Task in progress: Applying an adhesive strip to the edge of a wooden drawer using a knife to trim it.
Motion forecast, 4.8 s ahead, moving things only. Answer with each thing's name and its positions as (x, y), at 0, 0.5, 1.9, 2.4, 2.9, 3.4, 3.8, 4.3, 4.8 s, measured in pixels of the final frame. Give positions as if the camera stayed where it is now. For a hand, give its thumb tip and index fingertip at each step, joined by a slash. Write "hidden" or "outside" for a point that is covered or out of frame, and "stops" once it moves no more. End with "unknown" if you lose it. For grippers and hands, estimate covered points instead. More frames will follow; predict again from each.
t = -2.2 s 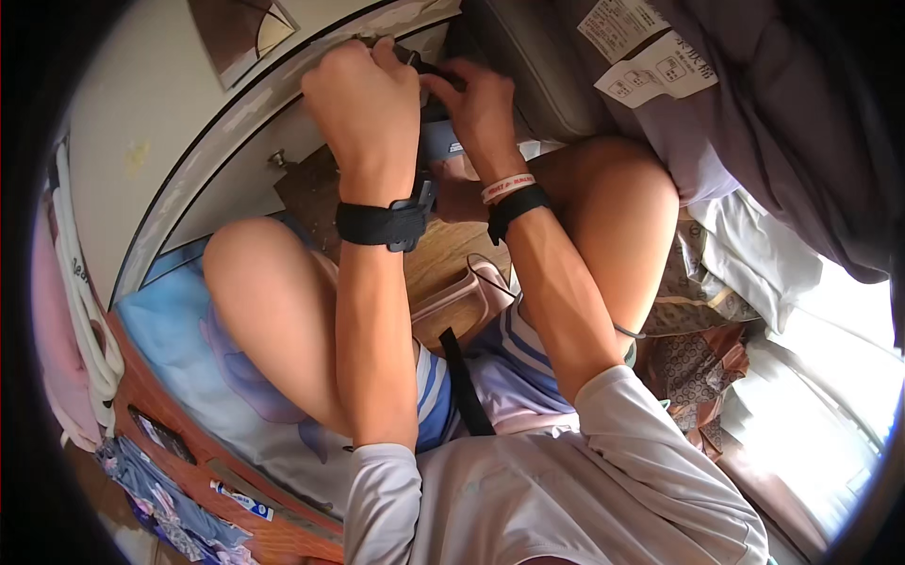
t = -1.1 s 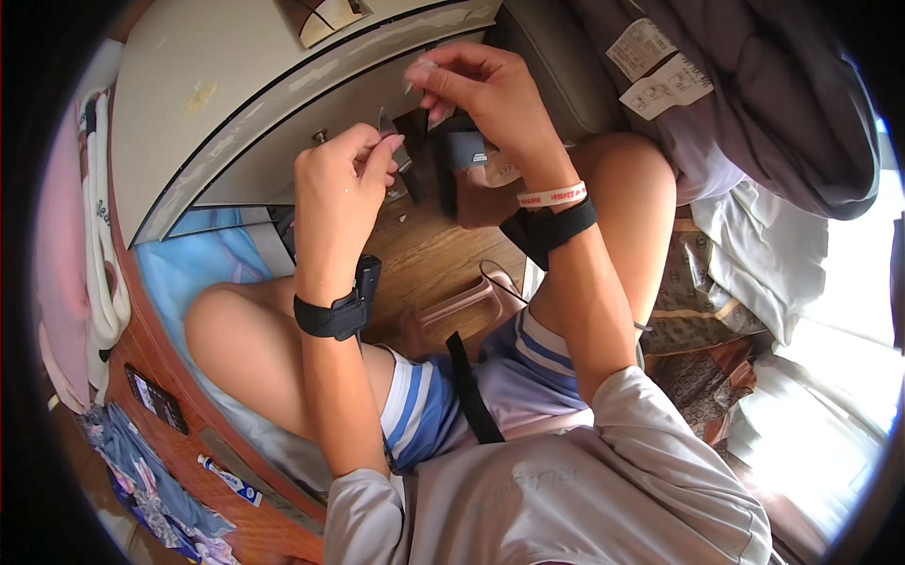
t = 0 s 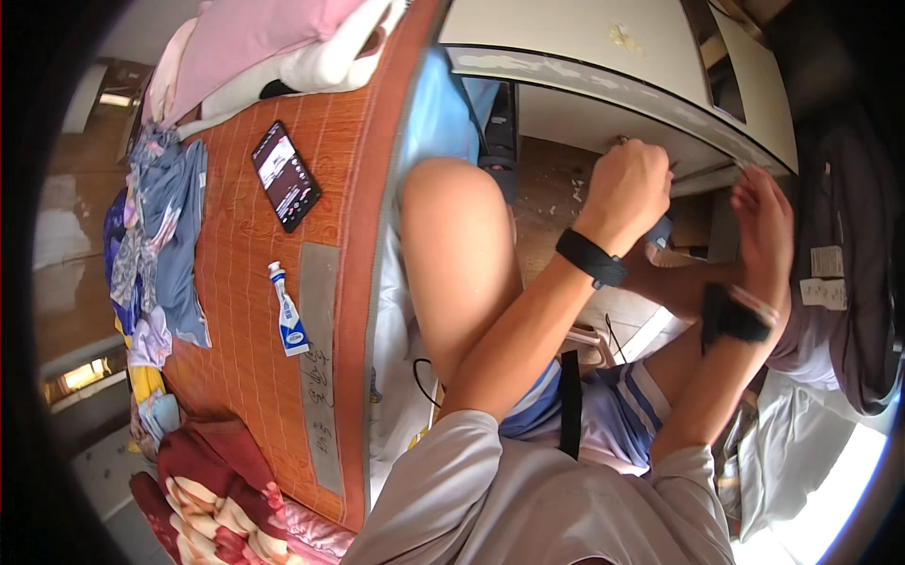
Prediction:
black-handled knife: hidden hidden (629, 186) (655, 194) hidden hidden hidden hidden hidden
left hand: (668, 175)/(653, 174) (685, 191)/(665, 189) (633, 182)/(619, 183) (658, 193)/(643, 194) (659, 197)/(640, 201) (658, 188)/(643, 192) stops
right hand: (755, 169)/(746, 165) (743, 473)/(740, 474) (722, 158)/(728, 176) (742, 158)/(729, 160) (744, 170)/(733, 159) (754, 173)/(744, 155) stops

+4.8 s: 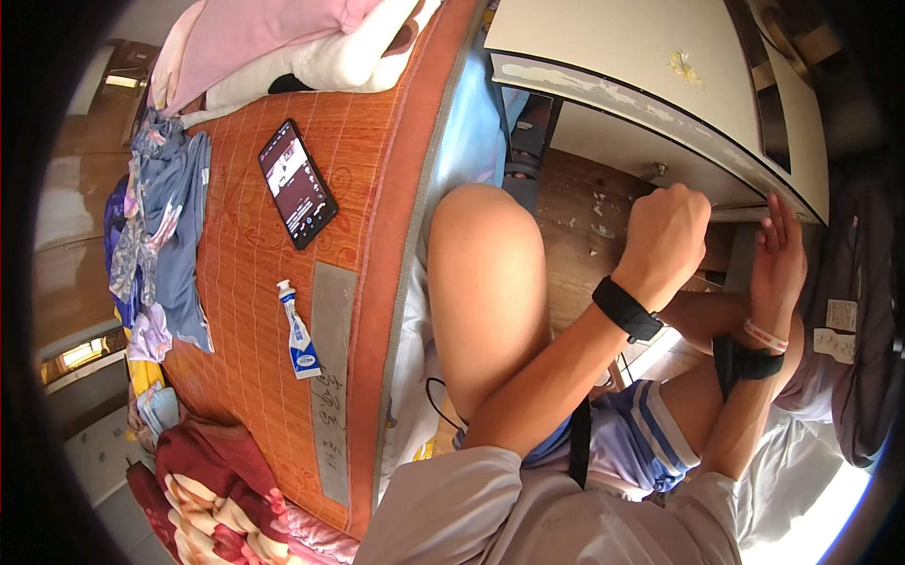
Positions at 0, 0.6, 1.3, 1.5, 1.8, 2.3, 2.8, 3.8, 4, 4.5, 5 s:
black-handled knife: hidden hidden hidden hidden hidden (755, 215) (770, 201) (769, 202) (768, 203) (772, 205) (778, 209)
left hand: (697, 219)/(685, 225) (699, 220)/(688, 224) (701, 223)/(691, 227) (702, 225)/(689, 231) (708, 216)/(695, 221) (749, 198)/(744, 212) (758, 183)/(755, 201) (760, 183)/(755, 200) (760, 183)/(753, 201) (767, 190)/(754, 206) (770, 190)/(761, 208)

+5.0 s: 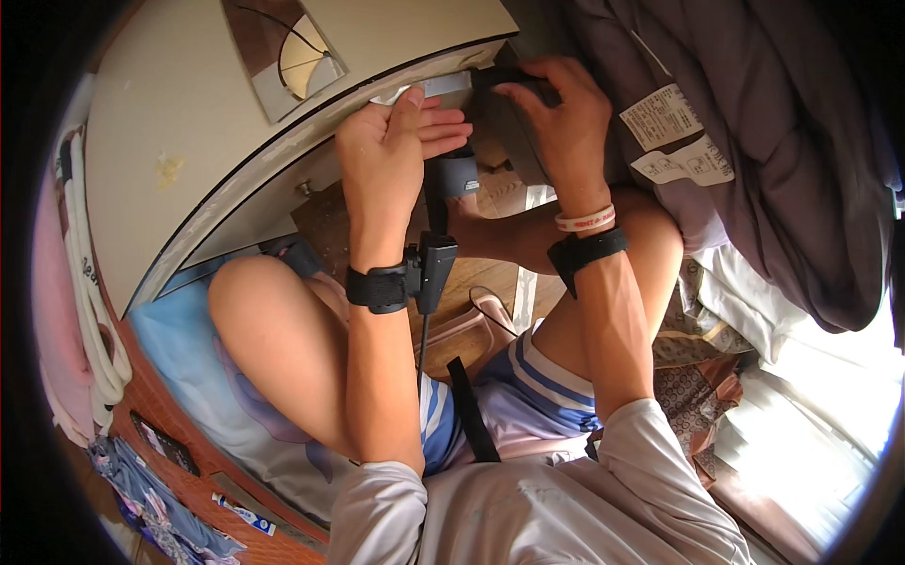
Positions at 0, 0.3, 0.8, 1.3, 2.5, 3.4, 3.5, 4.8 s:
black-handled knife: (462, 81) (459, 80) (460, 81) (462, 80) (469, 77) (399, 145) (397, 146) (339, 189)
left hand: (413, 85)/(438, 105) (412, 86)/(435, 108) (415, 85)/(435, 108) (418, 83)/(438, 105) (423, 82)/(442, 103) (375, 144)/(384, 155) (371, 145)/(381, 156) (325, 195)/(334, 202)
right hand: (504, 89)/(526, 68) (501, 90)/(522, 72) (502, 90)/(520, 73) (500, 91)/(523, 74) (504, 89)/(533, 73) (409, 93)/(443, 83) (413, 90)/(443, 80) (329, 189)/(313, 172)

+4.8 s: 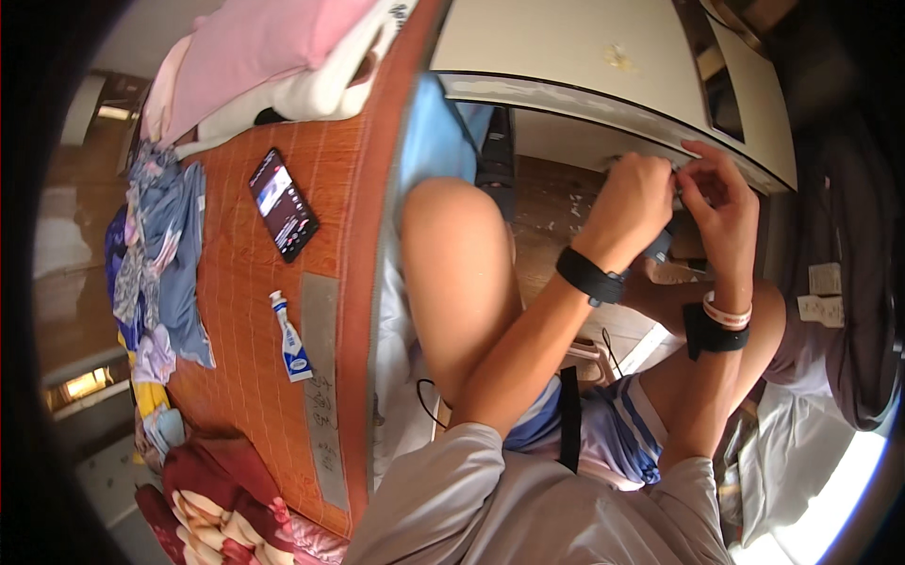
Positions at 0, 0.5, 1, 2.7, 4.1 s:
black-handled knife: (676, 181) (673, 184) hidden hidden (744, 191)
left hand: (666, 176)/(661, 184) (664, 180)/(655, 186) (672, 185)/(651, 192) (647, 185)/(627, 192) (736, 181)/(730, 196)
right hand: (686, 176)/(686, 160) (684, 174)/(685, 166) (805, 291)/(803, 287) (785, 365)/(786, 360) (755, 215)/(767, 203)

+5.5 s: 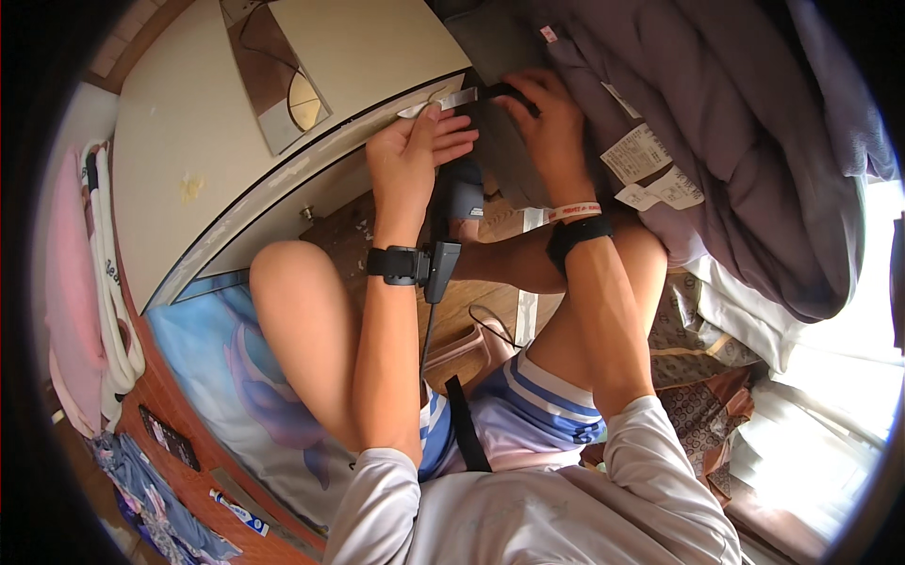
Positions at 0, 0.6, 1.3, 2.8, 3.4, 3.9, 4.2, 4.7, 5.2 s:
black-handled knife: (468, 96) (476, 91) (475, 90) (475, 84) (469, 76) (470, 100) (436, 131) (417, 159) (368, 183)
left hand: (436, 101)/(452, 114) (438, 98)/(457, 112) (439, 97)/(459, 110) (437, 96)/(457, 105) (429, 92)/(449, 101) (439, 111)/(454, 120) (421, 137)/(435, 144) (385, 165)/(400, 171) (344, 186)/(365, 194)
right hand: (501, 100)/(509, 77) (511, 95)/(517, 72) (511, 94)/(519, 72) (513, 86)/(518, 61) (497, 75)/(518, 48) (506, 107)/(517, 78) (448, 104)/(473, 97) (464, 91)/(468, 99) (434, 99)/(456, 102)

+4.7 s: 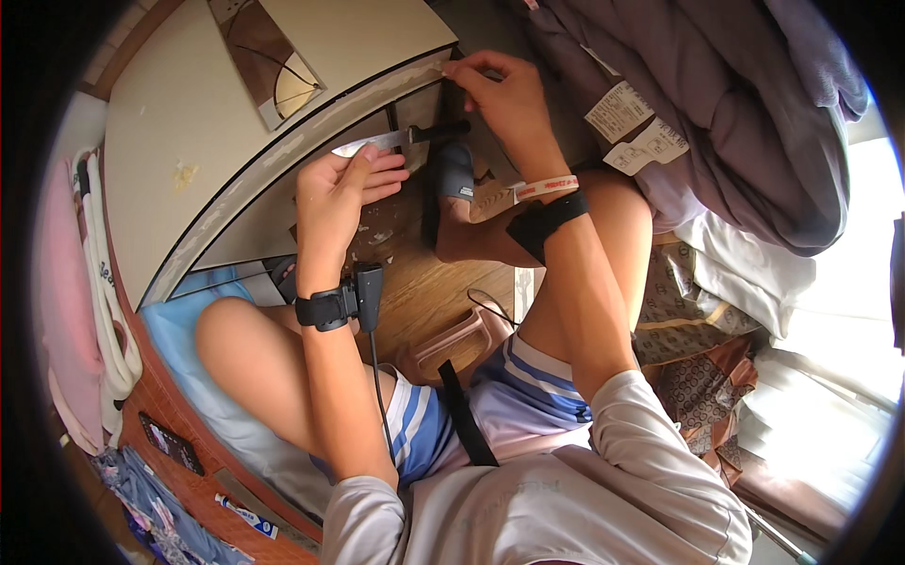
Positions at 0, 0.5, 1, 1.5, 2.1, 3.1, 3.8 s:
black-handled knife: (402, 137) (355, 163) (364, 157) (339, 172) (334, 175) (325, 189) (326, 194)
left hand: (371, 144)/(386, 152) (332, 167)/(353, 175) (349, 163)/(366, 167) (324, 180)/(342, 182) (321, 181)/(340, 186) (295, 200)/(319, 196) (301, 202)/(324, 204)
right hand: (443, 70)/(448, 78) (415, 80)/(437, 84) (456, 63)/(458, 64) (469, 51)/(471, 61) (468, 50)/(475, 59) (472, 79)/(483, 82) (414, 81)/(414, 90)

